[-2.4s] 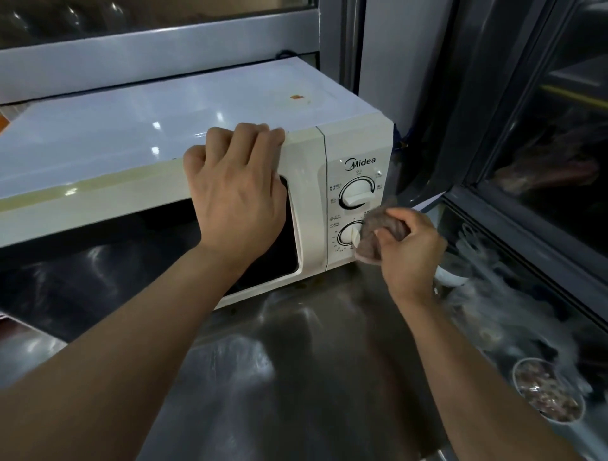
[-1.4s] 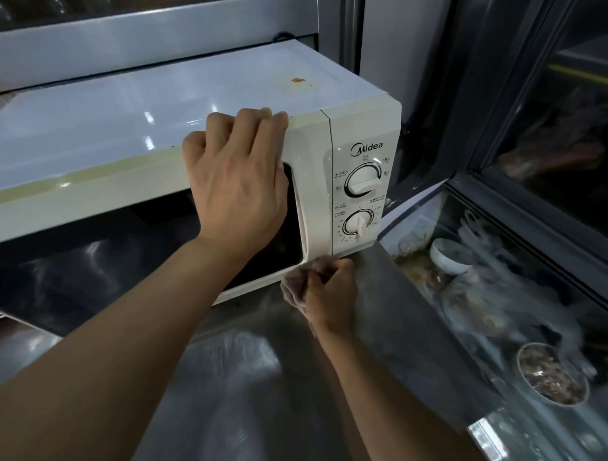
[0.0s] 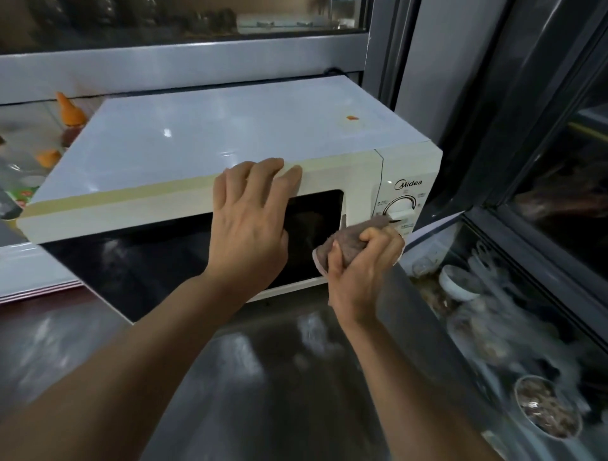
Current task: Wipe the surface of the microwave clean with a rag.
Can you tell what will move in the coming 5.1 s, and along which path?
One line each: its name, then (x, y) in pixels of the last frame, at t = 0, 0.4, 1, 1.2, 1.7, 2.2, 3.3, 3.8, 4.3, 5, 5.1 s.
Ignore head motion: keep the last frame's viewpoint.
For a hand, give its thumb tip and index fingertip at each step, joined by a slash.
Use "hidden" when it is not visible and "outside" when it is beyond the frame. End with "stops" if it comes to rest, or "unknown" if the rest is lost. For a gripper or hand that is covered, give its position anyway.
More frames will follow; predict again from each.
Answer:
grey-pink rag: (346, 244) (344, 217) (337, 276) (323, 299) (330, 288) (304, 298) (306, 295) (271, 306) (294, 300) (121, 347) (118, 348)
left hand: (265, 228)/(284, 174) (268, 226)/(286, 173) (261, 226)/(284, 171) (267, 226)/(286, 173) (237, 220)/(260, 155) (117, 261)/(132, 197) (78, 264)/(74, 201) (70, 262)/(76, 200) (66, 267)/(79, 203) (3, 272)/(27, 206) outside/(15, 203)
right hand: (335, 249)/(358, 240) (340, 204)/(366, 195) (331, 267)/(353, 266) (335, 284)/(344, 283) (336, 275)/(353, 271) (308, 277)/(319, 277) (314, 289)/(308, 283) (286, 290)/(295, 291) (308, 286)/(310, 283) (152, 333)/(135, 327) (153, 330)/(136, 328)

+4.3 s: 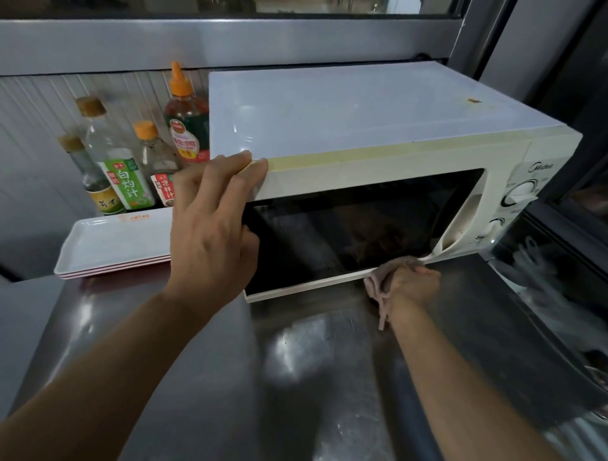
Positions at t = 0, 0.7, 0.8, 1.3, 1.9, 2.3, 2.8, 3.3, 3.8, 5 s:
grey-pink rag: (387, 281) (236, 319) (233, 319) (210, 227) (234, 258) (239, 302) (231, 231) (313, 225) (400, 210) (348, 252)
left hand: (229, 232)/(248, 168) (184, 232)/(216, 166) (179, 232)/(208, 162) (117, 221)/(143, 141) (143, 230)/(166, 160) (174, 233)/(211, 155) (179, 217)/(217, 163) (202, 228)/(238, 175) (207, 227)/(237, 173) (209, 226)/(237, 169)
right hand: (405, 267)/(402, 265) (262, 307)/(251, 299) (264, 303)/(251, 300) (211, 224)/(223, 215) (225, 257)/(238, 254) (241, 302)/(245, 294) (216, 234)/(232, 224) (321, 222)/(323, 211) (398, 219)/(417, 201) (349, 259)/(354, 245)

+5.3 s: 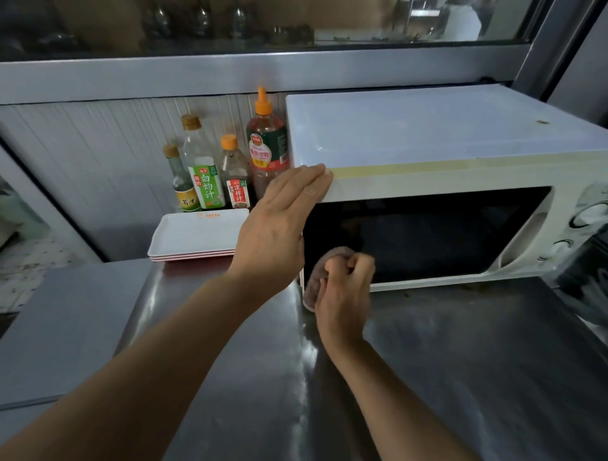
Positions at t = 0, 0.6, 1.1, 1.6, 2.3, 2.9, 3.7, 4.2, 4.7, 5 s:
grey-pink rag: (326, 273) (334, 288) (409, 287) (465, 268) (455, 277) (448, 253) (401, 285) (391, 232) (378, 231) (439, 222)
left hand: (297, 213)/(320, 169) (293, 224)/(318, 174) (355, 226)/(379, 177) (390, 217)/(424, 176) (387, 209)/(416, 167) (382, 212)/(415, 168) (348, 227)/(376, 173) (332, 216)/(357, 166) stops
right hand: (327, 274)/(329, 268) (341, 286)/(335, 285) (411, 281)/(420, 280) (474, 264)/(483, 258) (458, 280)/(471, 266) (445, 257)/(465, 243) (400, 279)/(419, 276) (389, 233)/(411, 222) (374, 233)/(393, 219) (452, 218)/(469, 205)

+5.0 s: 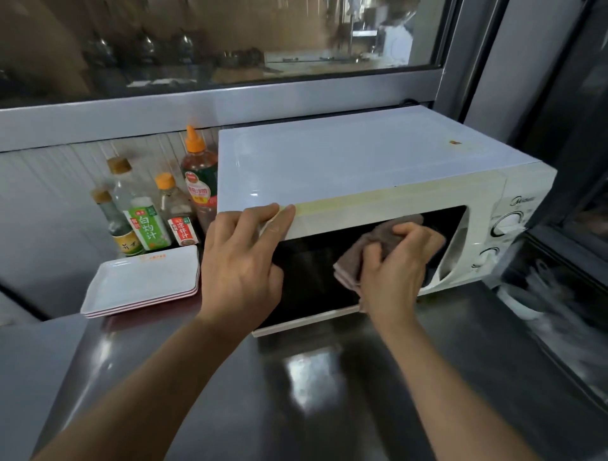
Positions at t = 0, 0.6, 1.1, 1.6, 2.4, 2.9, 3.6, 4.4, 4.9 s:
grey-pink rag: (371, 250) (400, 295) (346, 308) (254, 343) (314, 381) (275, 434) (115, 354) (177, 243) (215, 222)
left hand: (261, 262)/(280, 207) (262, 258)/(281, 208) (230, 262)/(257, 219) (232, 265)/(249, 223) (177, 348)/(204, 269) outside/(78, 395) outside (76, 256)/(111, 211) (147, 208)/(178, 177)
right hand: (382, 245)/(395, 231) (397, 287)/(408, 278) (360, 301)/(353, 294) (253, 339)/(262, 325) (318, 373)/(303, 344) (285, 415)/(256, 384) (119, 356)/(124, 318) (180, 249)/(191, 212) (216, 240)/(222, 209)

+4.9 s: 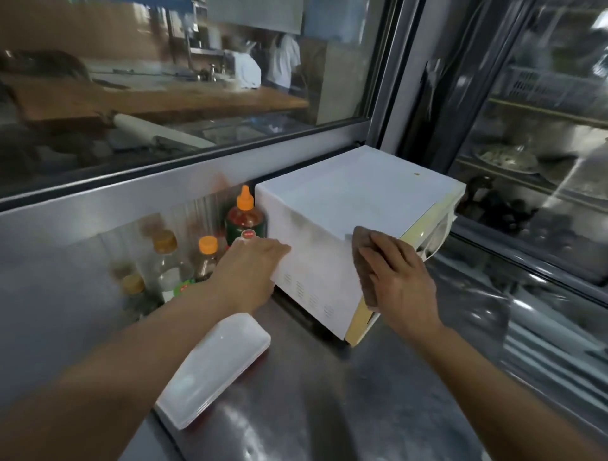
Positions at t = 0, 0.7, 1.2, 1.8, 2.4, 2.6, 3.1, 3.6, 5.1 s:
grey-pink rag: (368, 264) (312, 223) (322, 231) (293, 243) (290, 250) (305, 223) (327, 236) (343, 246) (320, 272)
left hand: (273, 274)/(291, 238) (259, 214)/(269, 187) (263, 214)/(273, 189) (257, 228)/(273, 187) (258, 228)/(271, 189) (271, 224)/(279, 188) (267, 236)/(285, 190) (280, 245)/(299, 197) (266, 237)/(299, 198)
right hand: (379, 276)/(370, 253) (315, 250)/(302, 226) (321, 249)/(312, 230) (295, 270)/(280, 249) (290, 269)/(280, 248) (290, 241)/(283, 218) (320, 258)/(310, 232) (334, 269)/(326, 242) (319, 303)/(305, 272)

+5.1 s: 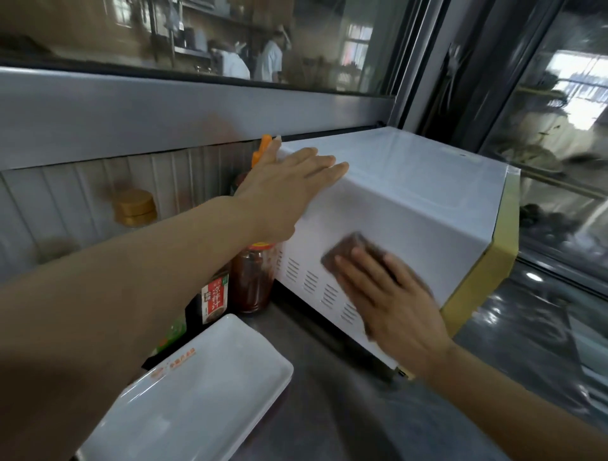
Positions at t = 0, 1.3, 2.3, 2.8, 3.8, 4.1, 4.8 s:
grey-pink rag: (366, 268) (316, 251) (333, 296) (350, 305) (340, 304) (391, 347) (471, 276)
left hand: (289, 216)/(344, 156) (278, 209)/(339, 158) (287, 214)/(338, 157) (297, 227)/(335, 157) (332, 243)/(370, 173) (332, 247)/(370, 177) (339, 248)/(368, 178)
right hand: (366, 313)/(343, 267) (300, 288)/(281, 256) (328, 329)/(302, 298) (358, 347)/(326, 309) (337, 335)/(312, 303) (408, 381)/(368, 352) (482, 320)/(440, 276)

